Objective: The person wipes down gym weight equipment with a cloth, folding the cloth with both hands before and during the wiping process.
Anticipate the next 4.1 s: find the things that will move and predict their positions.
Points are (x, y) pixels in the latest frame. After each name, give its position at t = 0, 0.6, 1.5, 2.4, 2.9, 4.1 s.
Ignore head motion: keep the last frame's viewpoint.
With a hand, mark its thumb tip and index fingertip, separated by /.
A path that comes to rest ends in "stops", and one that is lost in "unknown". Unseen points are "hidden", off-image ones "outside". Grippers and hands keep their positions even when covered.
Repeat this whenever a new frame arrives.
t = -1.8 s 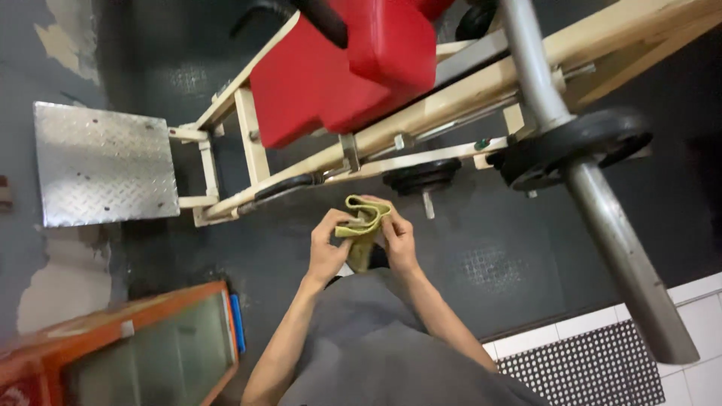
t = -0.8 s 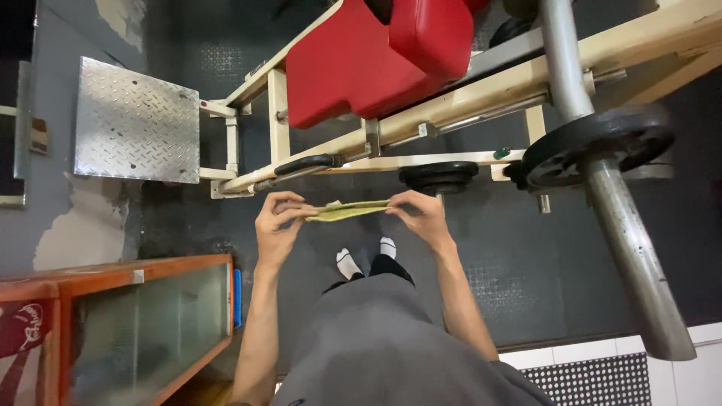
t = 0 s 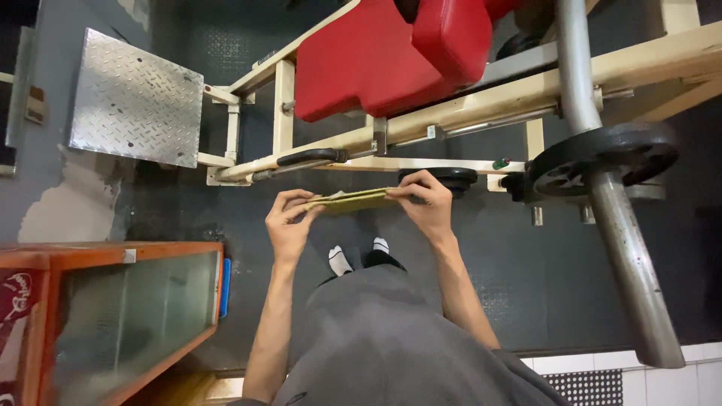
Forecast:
yellow-green cloth: (352, 202) (356, 207) (361, 198) (368, 212) (363, 214) (388, 190)
left hand: (321, 208)/(318, 199) (324, 217)/(324, 204) (321, 194)/(311, 179) (345, 200)/(345, 190) (359, 218)/(335, 173) (360, 205)/(354, 157)
right hand: (390, 194)/(392, 187) (391, 202)/(390, 195) (407, 185)/(410, 181) (395, 222)/(425, 171) (396, 220)/(398, 185) (417, 210)/(424, 189)

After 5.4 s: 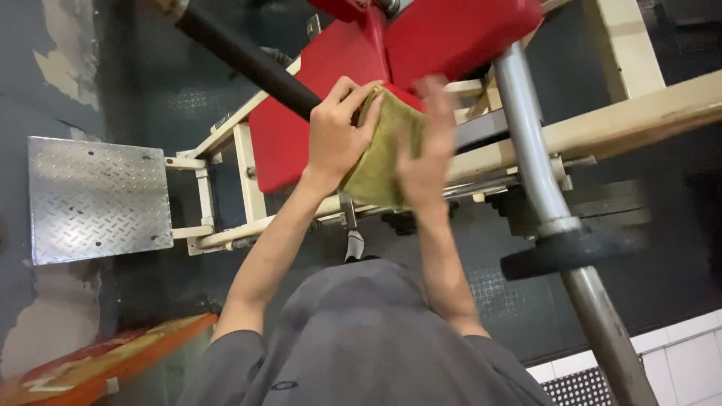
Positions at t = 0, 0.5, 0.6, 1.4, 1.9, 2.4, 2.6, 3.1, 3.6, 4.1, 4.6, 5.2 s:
yellow-green cloth: (382, 149) (395, 133) (398, 130) (405, 132) (409, 154) (407, 122) (391, 114) (416, 135) (408, 138) (392, 139) (386, 128) (405, 143)
left hand: (382, 101)/(380, 81) (386, 119)/(367, 48) (395, 114)/(378, 50) (398, 92)/(358, 37) (391, 170)/(390, 101) (395, 185)/(385, 112) (382, 181)/(361, 111) (371, 159)/(361, 123) (367, 143)/(366, 110) (339, 102)/(343, 67) (347, 112)/(354, 74) (354, 112)/(365, 74)
right hand: (396, 123)/(421, 84) (377, 84)/(368, 63) (383, 88)/(375, 66) (413, 101)/(401, 83) (419, 139)/(430, 111) (410, 104)/(416, 85) (376, 87)/(396, 49) (428, 107)/(417, 102) (388, 144)/(395, 107) (340, 182)/(345, 144) (353, 137)/(352, 98) (404, 99)/(392, 93)

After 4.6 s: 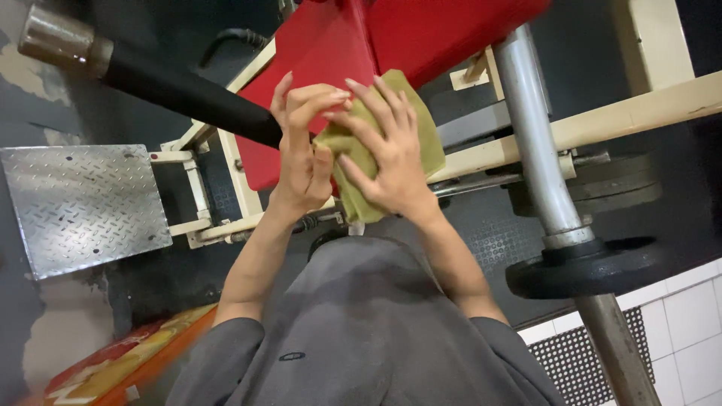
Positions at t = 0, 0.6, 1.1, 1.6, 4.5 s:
yellow-green cloth: (378, 144) (401, 153) (397, 178) (376, 140) (374, 129)
left hand: (327, 147)/(333, 95) (335, 149)/(346, 97) (344, 195)/(374, 91) (303, 183)/(336, 91) unknown
right hand: (341, 156)/(335, 113) (398, 104)/(383, 94) (393, 173)/(407, 133) (331, 95)/(335, 60) (342, 93)/(342, 66)

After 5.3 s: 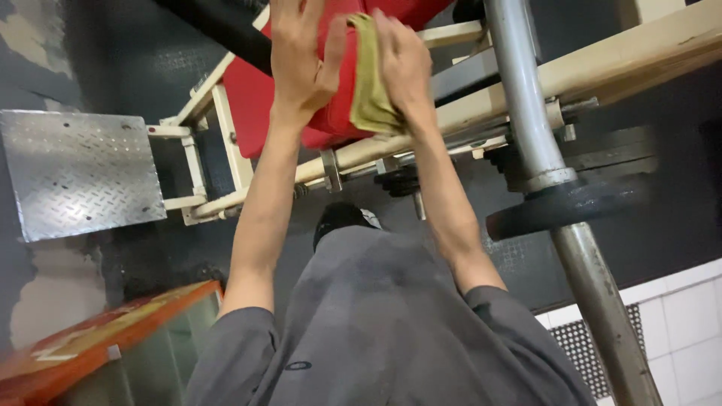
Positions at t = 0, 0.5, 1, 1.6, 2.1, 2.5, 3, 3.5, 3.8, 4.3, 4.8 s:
yellow-green cloth: (376, 77) (367, 72) (395, 76) (364, 71) (389, 103) (369, 85) (387, 107) (401, 79) (388, 126) (368, 80) (408, 95)
left hand: (343, 21)/outside (330, 37)/outside (324, 34)/outside (307, 92)/(289, 10) (304, 75)/(316, 11) (313, 88)/(315, 12) (313, 67)/(333, 26) (313, 61)/(338, 35) (311, 56)/(339, 43) (320, 50)/(330, 42) (306, 42)/(335, 54)
right hand: (385, 21)/(379, 16) (338, 29)/(333, 11) (420, 57)/(404, 38) (338, 42)/outside (391, 100)/(403, 62) (341, 47)/outside (383, 112)/(393, 68) (409, 56)/(402, 35) (406, 113)/(425, 81) (339, 60)/(331, 22) (421, 73)/(416, 52)

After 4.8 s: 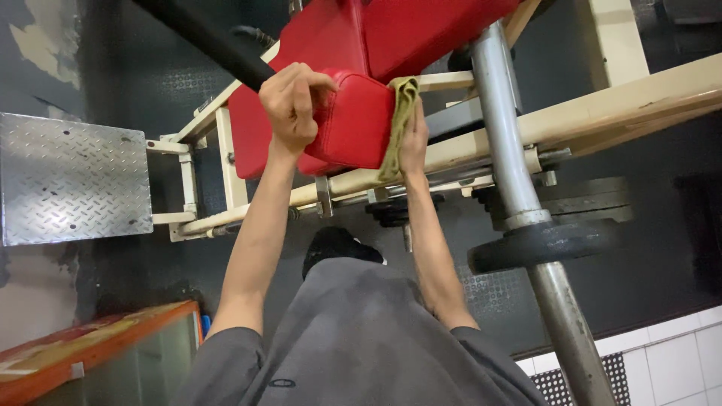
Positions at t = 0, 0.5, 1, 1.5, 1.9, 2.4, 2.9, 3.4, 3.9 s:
yellow-green cloth: (400, 126) (368, 107) (382, 138) (381, 108) (371, 138) (372, 112) (376, 136) (385, 109) (397, 134)
right hand: (413, 107)/(409, 87) (337, 96)/(338, 63) (357, 155)/(370, 119) (374, 88)/(373, 50) (338, 168)/(344, 125) (362, 78)/(356, 49) (352, 156)/(359, 116) (378, 75)/(372, 51) (397, 144)/(406, 112)

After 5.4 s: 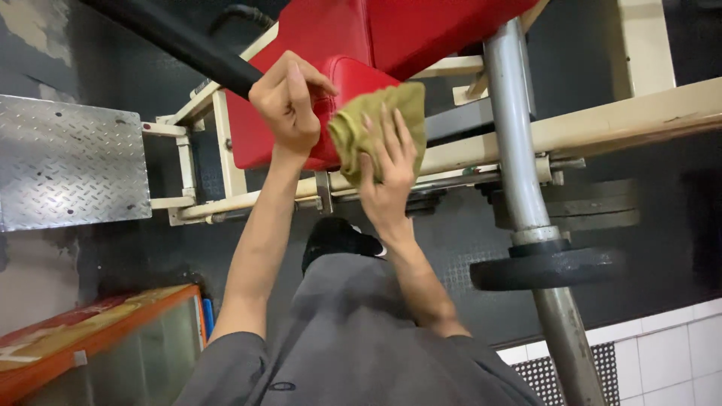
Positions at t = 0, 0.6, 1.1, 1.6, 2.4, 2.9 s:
yellow-green cloth: (378, 133) (372, 99) (389, 133) (361, 116) (363, 110) (373, 107)
left hand: (292, 65)/(328, 87) (302, 45)/(333, 65) (303, 32)/(315, 16) (292, 34)/(310, 18) (290, 21)/(305, 6) (327, 19)/(318, 34)
right hand: (366, 147)/(366, 121) (349, 59)/(340, 39) (401, 133)/(398, 101) (333, 112)/(344, 65) (344, 97)/(349, 71) (397, 100)/(391, 85)

